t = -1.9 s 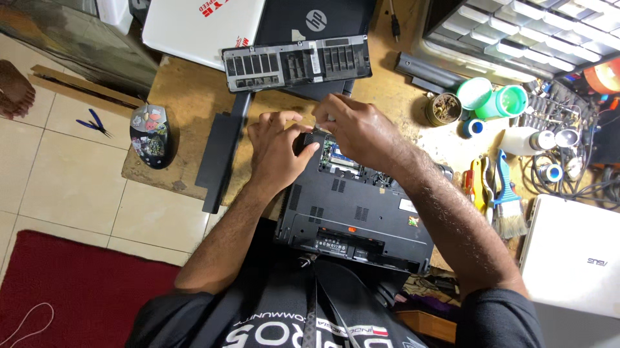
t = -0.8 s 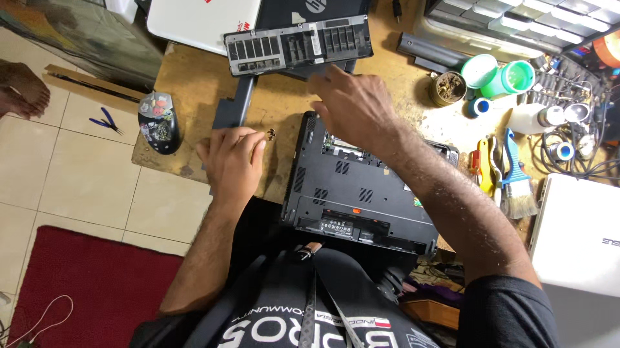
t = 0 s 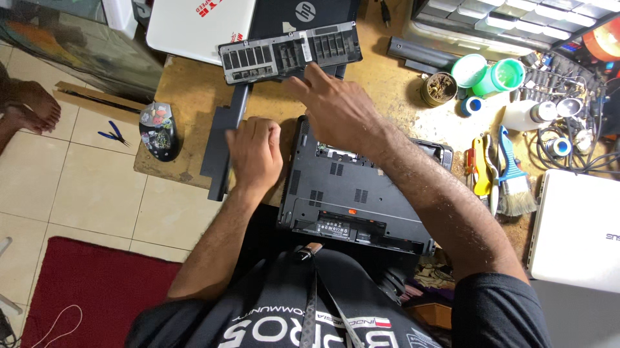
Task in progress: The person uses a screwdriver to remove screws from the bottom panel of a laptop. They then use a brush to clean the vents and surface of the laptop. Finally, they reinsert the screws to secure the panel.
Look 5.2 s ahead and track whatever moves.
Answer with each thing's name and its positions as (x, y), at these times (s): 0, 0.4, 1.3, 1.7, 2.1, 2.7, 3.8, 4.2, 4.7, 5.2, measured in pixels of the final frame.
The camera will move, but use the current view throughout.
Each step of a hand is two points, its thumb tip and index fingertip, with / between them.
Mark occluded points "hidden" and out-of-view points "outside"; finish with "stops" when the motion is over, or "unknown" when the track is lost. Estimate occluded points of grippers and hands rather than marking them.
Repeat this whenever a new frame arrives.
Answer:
silver and black screwdriver: hidden hidden hidden hidden hidden hidden (315, 94) (418, 145) (477, 178) (513, 152)
left hand: (275, 128)/(276, 132) (303, 150)/(300, 162) (311, 149)/(305, 155) (311, 148)/(306, 155) (310, 149)/(305, 155) (310, 149)/(306, 156) (313, 150)/(309, 149) (356, 161)/(350, 157) (404, 176)/(403, 174) (451, 155)/(456, 153)
right hand: (309, 100)/(288, 84) (309, 103)/(294, 89) (298, 107)/(300, 88) (318, 102)/(287, 82) (305, 106)/(294, 84) (304, 106)/(300, 84) (314, 100)/(304, 78) (405, 148)/(430, 129) (464, 177)/(495, 170) (500, 153)/(511, 147)

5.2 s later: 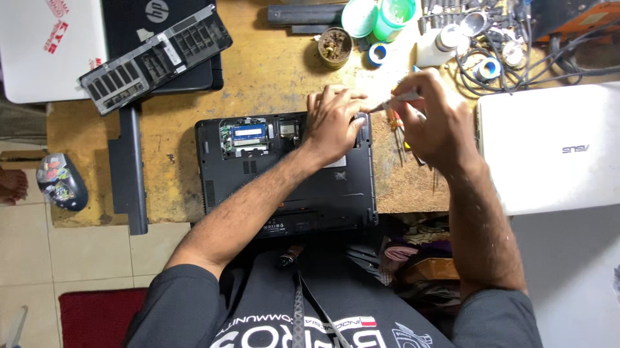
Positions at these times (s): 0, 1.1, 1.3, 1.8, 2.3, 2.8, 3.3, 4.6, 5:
silver and black screwdriver: (399, 99) (375, 94) (374, 96) (372, 100) (369, 104) (388, 95) (386, 93) (378, 85) (350, 157)
left hand: (362, 116)/(368, 112) (378, 109)/(366, 105) (381, 106)/(375, 103) (383, 112)/(371, 99) (276, 128)/(279, 111) (154, 157)/(154, 153) (174, 161)/(173, 149) (253, 149)/(245, 166) (288, 183)/(284, 179)
right hand: (389, 104)/(394, 94) (372, 98)/(368, 85) (380, 94)/(366, 62) (374, 89)/(368, 72) (365, 93)/(373, 89) (375, 96)/(378, 67) (380, 94)/(376, 66) (378, 90)/(375, 57) (338, 159)/(364, 128)

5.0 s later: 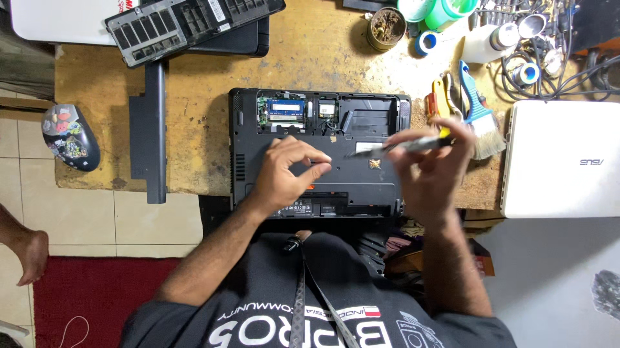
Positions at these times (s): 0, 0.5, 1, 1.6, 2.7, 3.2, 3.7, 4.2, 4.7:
silver and black screwdriver: (409, 146) (386, 173) (361, 170) (360, 175) hidden (360, 159) (362, 157) (361, 155) (364, 161)
left hand: (330, 165)/(326, 161) (337, 176)/(333, 172) (336, 180)/(338, 168) (356, 181)/(350, 163) (361, 176)/(347, 161) (359, 177)/(350, 161) (355, 173)/(349, 169) stops
right hand: (393, 146)/(433, 117) (372, 175)/(409, 156) (357, 172)/(358, 163) (345, 180)/(371, 172) (350, 176)/(353, 167) (348, 181)/(348, 170) (346, 181)/(348, 167) (355, 182)/(348, 167) (353, 171)/(348, 166)

